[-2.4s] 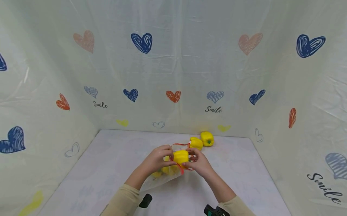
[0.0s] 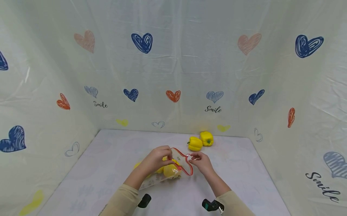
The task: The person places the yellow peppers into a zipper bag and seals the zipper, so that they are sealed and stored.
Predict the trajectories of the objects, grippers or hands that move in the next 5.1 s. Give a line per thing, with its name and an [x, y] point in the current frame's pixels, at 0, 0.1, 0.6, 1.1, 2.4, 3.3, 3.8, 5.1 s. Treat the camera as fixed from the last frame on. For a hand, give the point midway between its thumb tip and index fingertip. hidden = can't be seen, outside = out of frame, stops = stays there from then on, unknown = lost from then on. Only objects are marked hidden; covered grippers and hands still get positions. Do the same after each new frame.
clear zipper bag with red seal: [163, 170] [163, 170] [163, 170] [162, 171] [158, 168] [159, 164] [158, 162] [159, 160]
left hand: [171, 165] [171, 165] [171, 165] [169, 166] [171, 166] [171, 157] [168, 154] [169, 160]
right hand: [188, 160] [189, 160] [186, 160] [182, 158] [185, 152] [186, 151] [191, 149] [192, 144]

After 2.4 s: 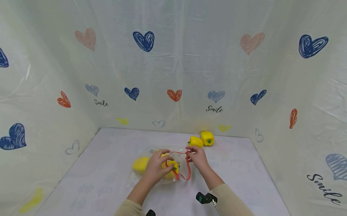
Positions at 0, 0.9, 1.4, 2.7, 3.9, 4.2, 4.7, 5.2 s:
clear zipper bag with red seal: [159, 167] [159, 164] stops
yellow bell pepper: [196, 143] [196, 143] [196, 143] [195, 143] [198, 150] [200, 153] [203, 155] [204, 156]
left hand: [172, 165] [171, 157] [169, 154] [169, 159] stops
right hand: [185, 151] [186, 150] [192, 149] [192, 144] [197, 149] [199, 152] [203, 155] [205, 157]

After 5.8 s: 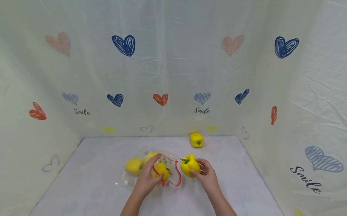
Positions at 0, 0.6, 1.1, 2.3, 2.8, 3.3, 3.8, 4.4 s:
yellow bell pepper: [190, 166] [177, 172] [172, 172] [169, 169] [167, 169] [164, 169] stops
right hand: [192, 166] [178, 172] [171, 171] [164, 172] [162, 171] [159, 171] stops

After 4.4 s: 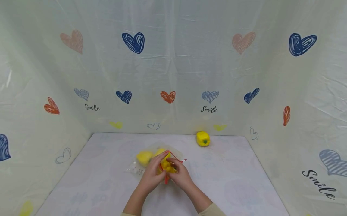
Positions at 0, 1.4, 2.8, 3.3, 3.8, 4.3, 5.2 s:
right hand: [164, 167] [190, 157] [204, 145] [204, 145] [205, 144] [206, 144] [208, 145]

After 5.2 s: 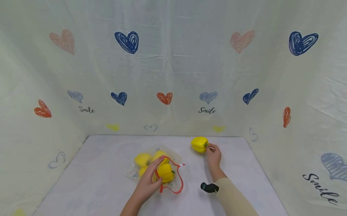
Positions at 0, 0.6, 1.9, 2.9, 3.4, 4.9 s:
yellow bell pepper: [200, 145] [201, 149] [201, 168] [182, 181] [175, 182] [167, 176]
right hand: [207, 147] [209, 153] [212, 173] [193, 185] [183, 184] [169, 180]

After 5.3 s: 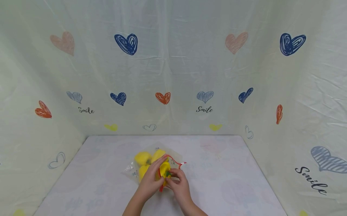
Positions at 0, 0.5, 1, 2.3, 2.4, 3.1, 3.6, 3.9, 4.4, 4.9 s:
left hand: [163, 168] [163, 168] [163, 168] [162, 169] [162, 169] [162, 169] [162, 170] [162, 172] [162, 174] [162, 187]
right hand: [164, 175] [162, 173] [163, 169] [164, 170] [165, 171] [179, 171] [181, 166] [178, 166] stops

